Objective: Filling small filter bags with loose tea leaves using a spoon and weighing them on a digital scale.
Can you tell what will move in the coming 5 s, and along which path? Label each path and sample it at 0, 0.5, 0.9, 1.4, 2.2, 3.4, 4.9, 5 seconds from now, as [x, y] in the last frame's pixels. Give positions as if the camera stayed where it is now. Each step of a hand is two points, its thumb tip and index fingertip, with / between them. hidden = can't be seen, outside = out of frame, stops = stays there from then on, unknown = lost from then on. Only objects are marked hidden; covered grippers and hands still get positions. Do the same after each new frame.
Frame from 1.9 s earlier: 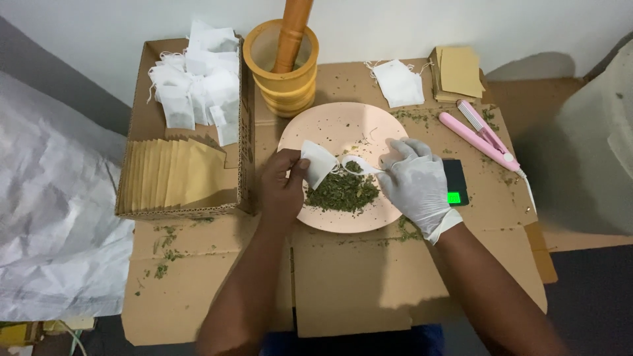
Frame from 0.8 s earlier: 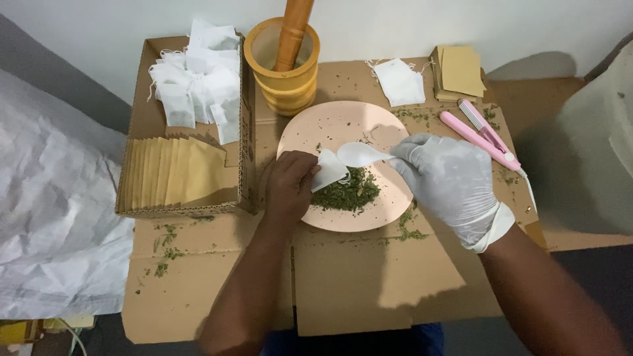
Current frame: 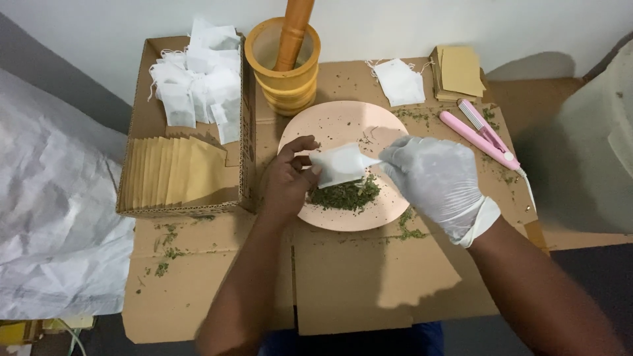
white drawstring filter bag: [338, 165] [344, 164] [347, 165] [347, 163] [347, 163] [328, 159] [313, 154] [314, 155]
left hand: [316, 164]/[312, 140] [322, 169]/[317, 158] [322, 167]/[322, 157] [320, 169]/[319, 155] [322, 169]/[319, 154] [314, 165]/[307, 151] [312, 155]/[304, 154] [311, 157]/[305, 155]
right hand: [385, 168]/[388, 163] [389, 171]/[390, 161] [379, 172]/[383, 165] [382, 167]/[383, 162] [382, 168]/[378, 161] [394, 169]/[393, 159] [464, 172]/[454, 164] [469, 174]/[454, 168]

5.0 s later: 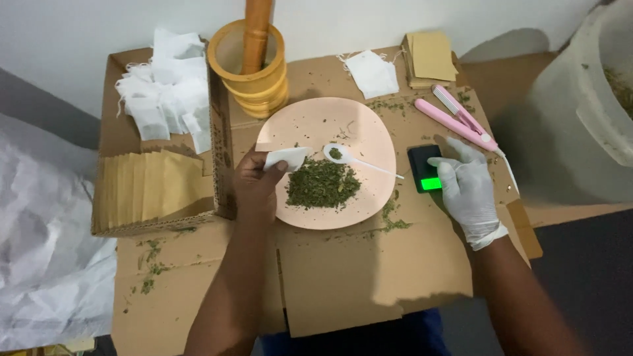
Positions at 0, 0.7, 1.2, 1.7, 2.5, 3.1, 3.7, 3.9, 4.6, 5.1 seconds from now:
white drawstring filter bag: [287, 158] [282, 162] [279, 162] [276, 161] [278, 163] [283, 165] [340, 164] [360, 165] [436, 152] [440, 151]
left hand: [284, 160]/[278, 159] [279, 162]/[275, 157] [279, 160]/[278, 159] [272, 162]/[270, 159] [274, 162]/[273, 161] [280, 164]/[280, 160] [334, 164]/[337, 157] [351, 163]/[352, 162] [299, 192]/[293, 180] [292, 199]/[291, 186]
right hand: [444, 162]/[430, 157] [445, 163]/[429, 160] [446, 163]/[429, 160] [454, 169]/[457, 147] [447, 178]/[447, 150] [462, 160]/[465, 144] [364, 174]/[368, 153] [378, 174]/[382, 165] [448, 151]/[447, 152] [450, 148]/[449, 146]

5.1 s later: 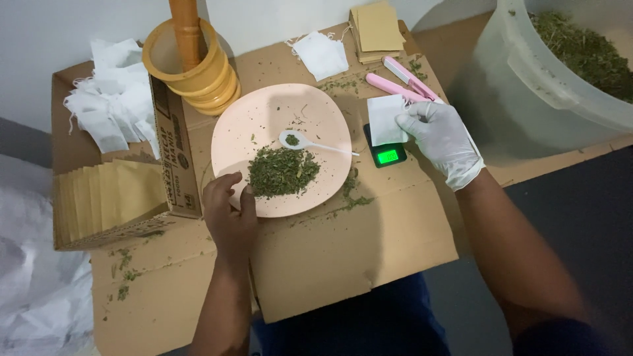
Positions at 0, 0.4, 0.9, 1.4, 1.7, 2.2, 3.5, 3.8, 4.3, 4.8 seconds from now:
right hand: [398, 116]/[398, 114] [396, 123]/[396, 119] [394, 123]/[396, 116] [408, 115]/[407, 109] [423, 111]/[418, 109] [425, 109]/[418, 110] [423, 109]/[419, 108] [424, 109]/[418, 108] [402, 116]/[406, 102] [394, 115]/[399, 91]

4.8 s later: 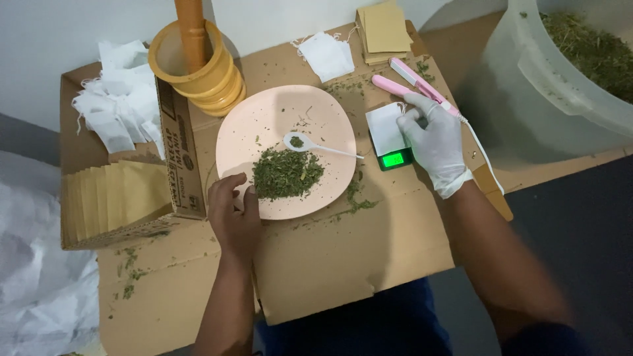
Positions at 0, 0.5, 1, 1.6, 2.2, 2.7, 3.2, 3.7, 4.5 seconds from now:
white drawstring filter bag: [387, 129] [356, 145] [307, 154] [259, 146] [260, 145] stops
left hand: [246, 188]/[243, 177] [294, 187]/[285, 164] [300, 155]/[297, 155] [246, 153]/[248, 158] [248, 151]/[249, 151] stops
right hand: [401, 118]/[406, 94] [370, 145]/[377, 115] [369, 146]/[365, 122] [408, 144]/[395, 129] [397, 146]/[384, 134] [397, 144]/[383, 135] [410, 137]/[411, 100] [408, 146]/[409, 114] [404, 151]/[405, 114]

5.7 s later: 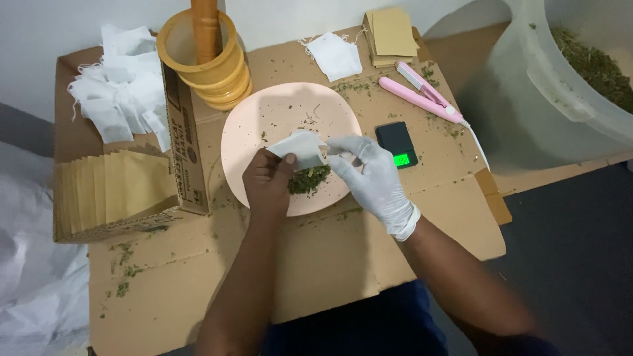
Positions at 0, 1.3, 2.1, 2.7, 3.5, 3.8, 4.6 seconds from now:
white drawstring filter bag: [298, 150] [399, 122] [395, 130] stops
left hand: [289, 153]/[288, 164] [280, 155]/[284, 150] stops
right hand: [328, 159]/[329, 144] [413, 126]/[411, 124] [411, 134]/[414, 129] [430, 124]/[427, 119] stops

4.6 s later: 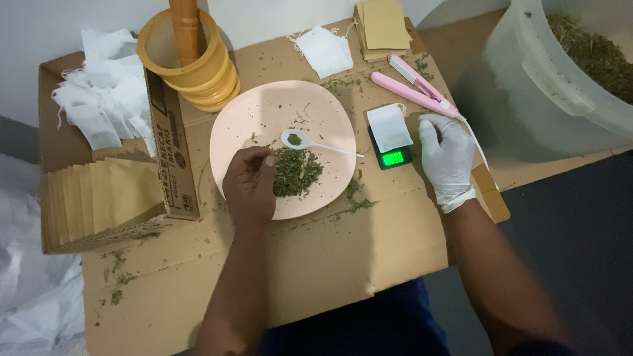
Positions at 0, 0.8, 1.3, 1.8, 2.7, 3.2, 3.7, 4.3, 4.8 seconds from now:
white drawstring filter bag: [389, 127] [389, 127] [389, 127] [387, 128] [267, 155] [243, 147] [248, 148] [269, 155] [273, 159]
white plastic spoon: [318, 145] [318, 145] [318, 145] [318, 145] [315, 145] [314, 144] [316, 139] [297, 127] [295, 146]
left hand: [267, 157]/[270, 153] [266, 157]/[269, 153] [267, 156]/[272, 153] [264, 156]/[267, 151] [256, 153]/[255, 148] [230, 150]/[238, 152] [231, 149]/[239, 150] [253, 157]/[255, 156] [257, 157]/[261, 146]
right hand: [425, 121]/[420, 119] [422, 122]/[419, 116] [415, 125]/[415, 117] [401, 123]/[403, 107] [291, 139]/[292, 117] [325, 151]/[330, 142] [335, 145]/[337, 142] [318, 115]/[323, 123] [329, 122]/[337, 143]

